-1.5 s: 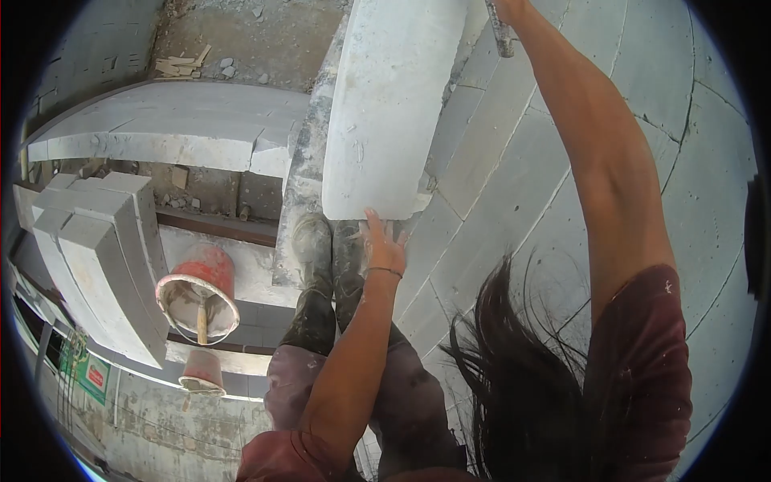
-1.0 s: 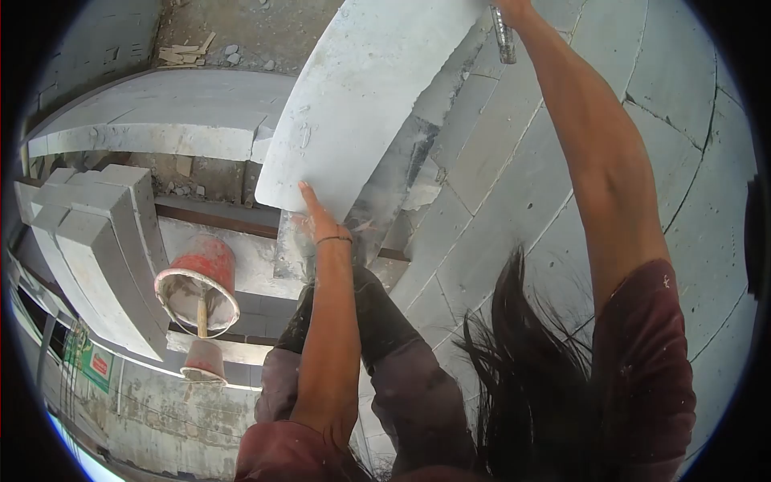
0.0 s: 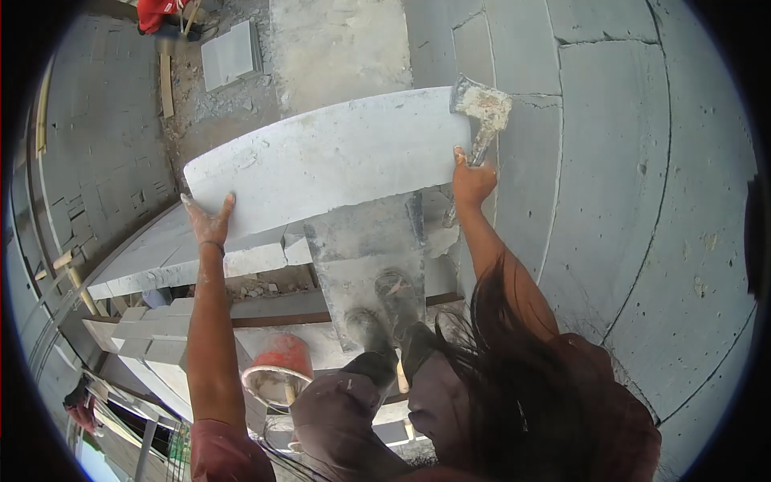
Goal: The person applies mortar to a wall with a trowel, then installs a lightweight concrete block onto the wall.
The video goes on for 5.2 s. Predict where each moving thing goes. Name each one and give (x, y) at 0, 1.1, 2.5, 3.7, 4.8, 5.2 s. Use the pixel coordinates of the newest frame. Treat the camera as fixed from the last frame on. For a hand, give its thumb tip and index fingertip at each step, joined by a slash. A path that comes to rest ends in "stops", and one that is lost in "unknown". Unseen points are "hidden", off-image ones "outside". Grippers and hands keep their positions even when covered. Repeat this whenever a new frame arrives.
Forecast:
long white concrete block: (331, 154) (345, 166) (333, 163) (335, 166) (341, 166) (341, 165)
metal-handled hatchet: (481, 139) (447, 227) (546, 132) (469, 165) (426, 232) (580, 254)
left hand: (232, 196)/(184, 193) (364, 145)/(332, 104) stops
right hand: (457, 149)/(474, 162) (428, 255)/(440, 242) (469, 186)/(481, 180) (424, 206)/(443, 196) (424, 255)/(432, 252) (476, 266)/(472, 243)

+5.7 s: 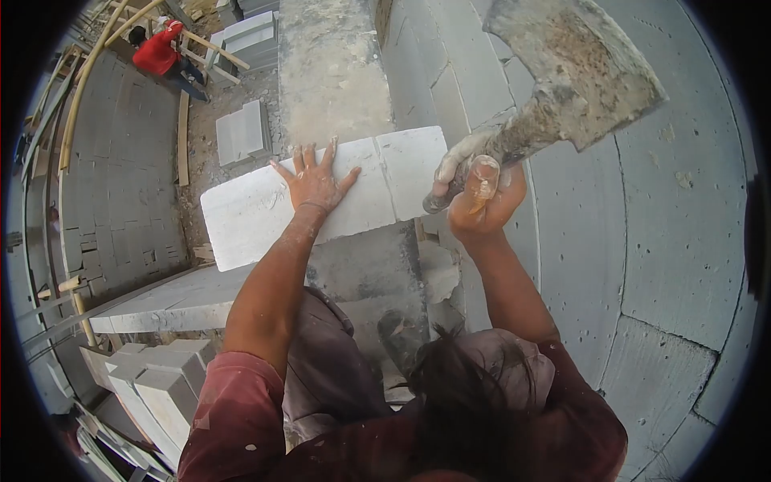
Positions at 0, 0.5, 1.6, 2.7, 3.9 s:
long white concrete block: (328, 195) (327, 194) (286, 162) (297, 163) (291, 163)
metal-handled hatchet: (548, 108) (421, 169) (463, 113) (386, 132) (368, 116)
left hand: (358, 172)/(332, 142) (338, 172)/(309, 138) (135, 240)/(156, 205) (192, 220)/(199, 220) (191, 218)/(196, 217)
right hand: (459, 164)/(449, 165) (411, 194)/(419, 194) (447, 135)/(450, 133) (398, 159)/(416, 156) (377, 132)/(395, 119)

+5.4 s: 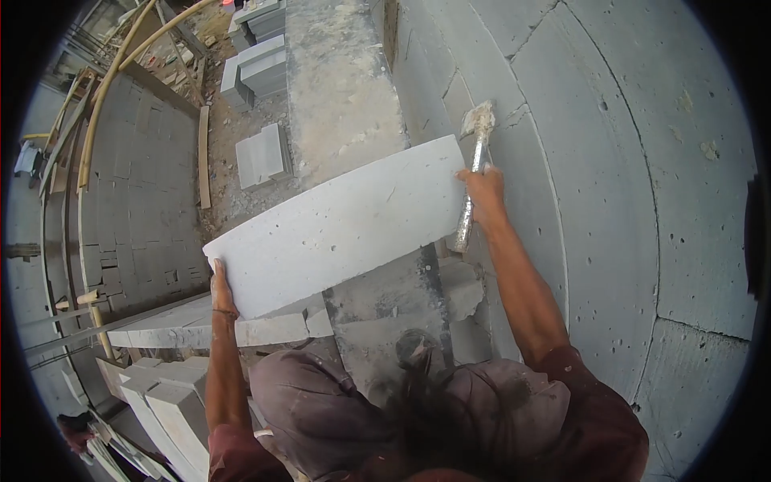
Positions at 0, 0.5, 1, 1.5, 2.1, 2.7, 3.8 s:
long white concrete block: (337, 227) (334, 218) (326, 199) (323, 201) (328, 199) (326, 197) (320, 197)
metal-handled hatchet: (477, 163) (495, 190) (543, 118) (440, 157) (479, 141) (471, 159) (463, 144)
left hand: (215, 257)/(229, 254) (232, 276)/(215, 258) (235, 273)/(224, 259) (237, 274)/(225, 259) (238, 274)/(226, 259) (238, 274)/(225, 256) (221, 216)/(226, 228)
right hand: (460, 171)/(465, 172) (474, 217)/(480, 215) (460, 225)/(470, 203) (434, 211)/(447, 218) (457, 224)/(462, 224) (445, 203)/(455, 192) (443, 174)/(454, 179)

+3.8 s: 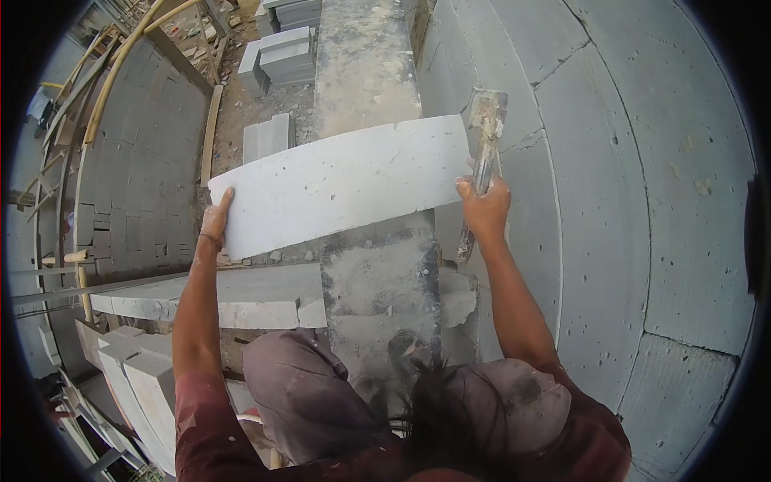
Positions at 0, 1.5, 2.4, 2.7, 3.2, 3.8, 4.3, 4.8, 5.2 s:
long white concrete block: (340, 187) (341, 184) (340, 183) (316, 190) (318, 188) (310, 203) (298, 215) (271, 250) (122, 404)
metal-handled hatchet: (484, 157) (426, 162) (582, 144) (434, 141) (453, 228) (422, 279) stops
left hand: (233, 191)/(235, 205) (237, 184)/(233, 209) (237, 183)/(233, 209) (236, 187)/(232, 214) (237, 191)/(237, 215) (232, 233)/(249, 238) (240, 260)/(259, 259) (212, 298)/(228, 293) unknown
right hand: (463, 182)/(471, 188) (419, 185)/(428, 202) (473, 175)/(472, 165) (433, 170)/(437, 189) (446, 273)/(453, 273) (443, 297)/(456, 293) (358, 158)/(371, 137) (334, 169)/(353, 163) (191, 160)/(230, 182)

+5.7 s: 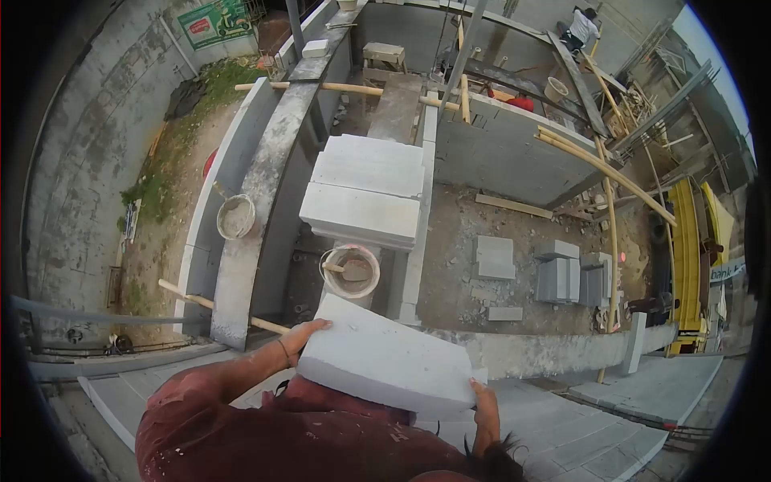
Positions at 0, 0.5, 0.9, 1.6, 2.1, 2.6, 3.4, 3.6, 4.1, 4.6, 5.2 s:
long white concrete block: (388, 359) (378, 348) (370, 352) (321, 321) (210, 272) (166, 245) (191, 296) (175, 270) (188, 258) stops
wooden-handled trowel: (220, 190) (220, 190) (220, 190) (220, 190) (220, 190) (220, 190) (220, 190) (220, 190) (221, 191) (227, 207) (233, 218)
left hand: (331, 324)/(340, 331) (323, 331)/(328, 343) (304, 352)/(319, 353) (254, 330)/(273, 327) (178, 281)/(191, 281) (156, 286)/(164, 284) (168, 286)/(163, 296) (175, 276)/(164, 278) (185, 273)/(180, 261) stops
right hand: (468, 383)/(464, 384) (480, 341)/(468, 342) (460, 320)/(457, 315) (395, 266)/(395, 270) (245, 230)/(254, 231) (166, 213)/(175, 210) (228, 282)/(230, 285) (221, 272)/(225, 273) (218, 191)/(219, 189) (226, 207)/(229, 205) (232, 222)/(236, 215)

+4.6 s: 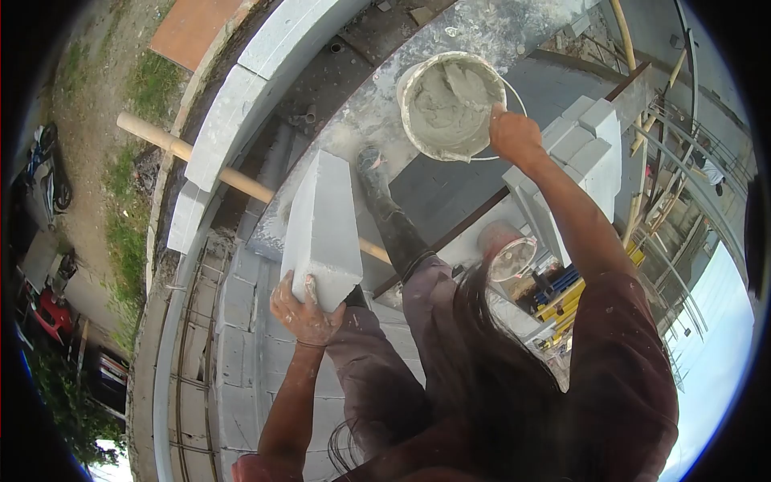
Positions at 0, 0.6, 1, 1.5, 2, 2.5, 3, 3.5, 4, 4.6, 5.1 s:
long white concrete block: (323, 229) (342, 237) (339, 233) (334, 228) (333, 225) (332, 226) (335, 228) stops
wooden-handled trowel: (476, 96) (484, 150) (475, 142) (452, 136) (452, 145) (476, 143) (458, 135) (472, 153) (467, 115) (451, 122) (468, 118)
left hand: (344, 299)/(308, 274) (362, 301)/(320, 277) (354, 298)/(314, 276) (360, 298)/(321, 275) (356, 298)/(319, 275) (351, 297)/(318, 276) (356, 298)/(323, 275) (356, 299)/(321, 276) (357, 298)/(319, 274) (355, 293)/(326, 275) (359, 298)/(326, 277)
right hand: (502, 130)/(502, 119) (500, 188)/(514, 177) (486, 177)/(496, 168) (460, 162)/(462, 161) (461, 181)/(471, 176) (478, 167)/(487, 174) (467, 168)/(471, 162) (466, 162)/(471, 174) (453, 115)/(449, 126) (459, 103)/(450, 109) (454, 110)/(452, 122)

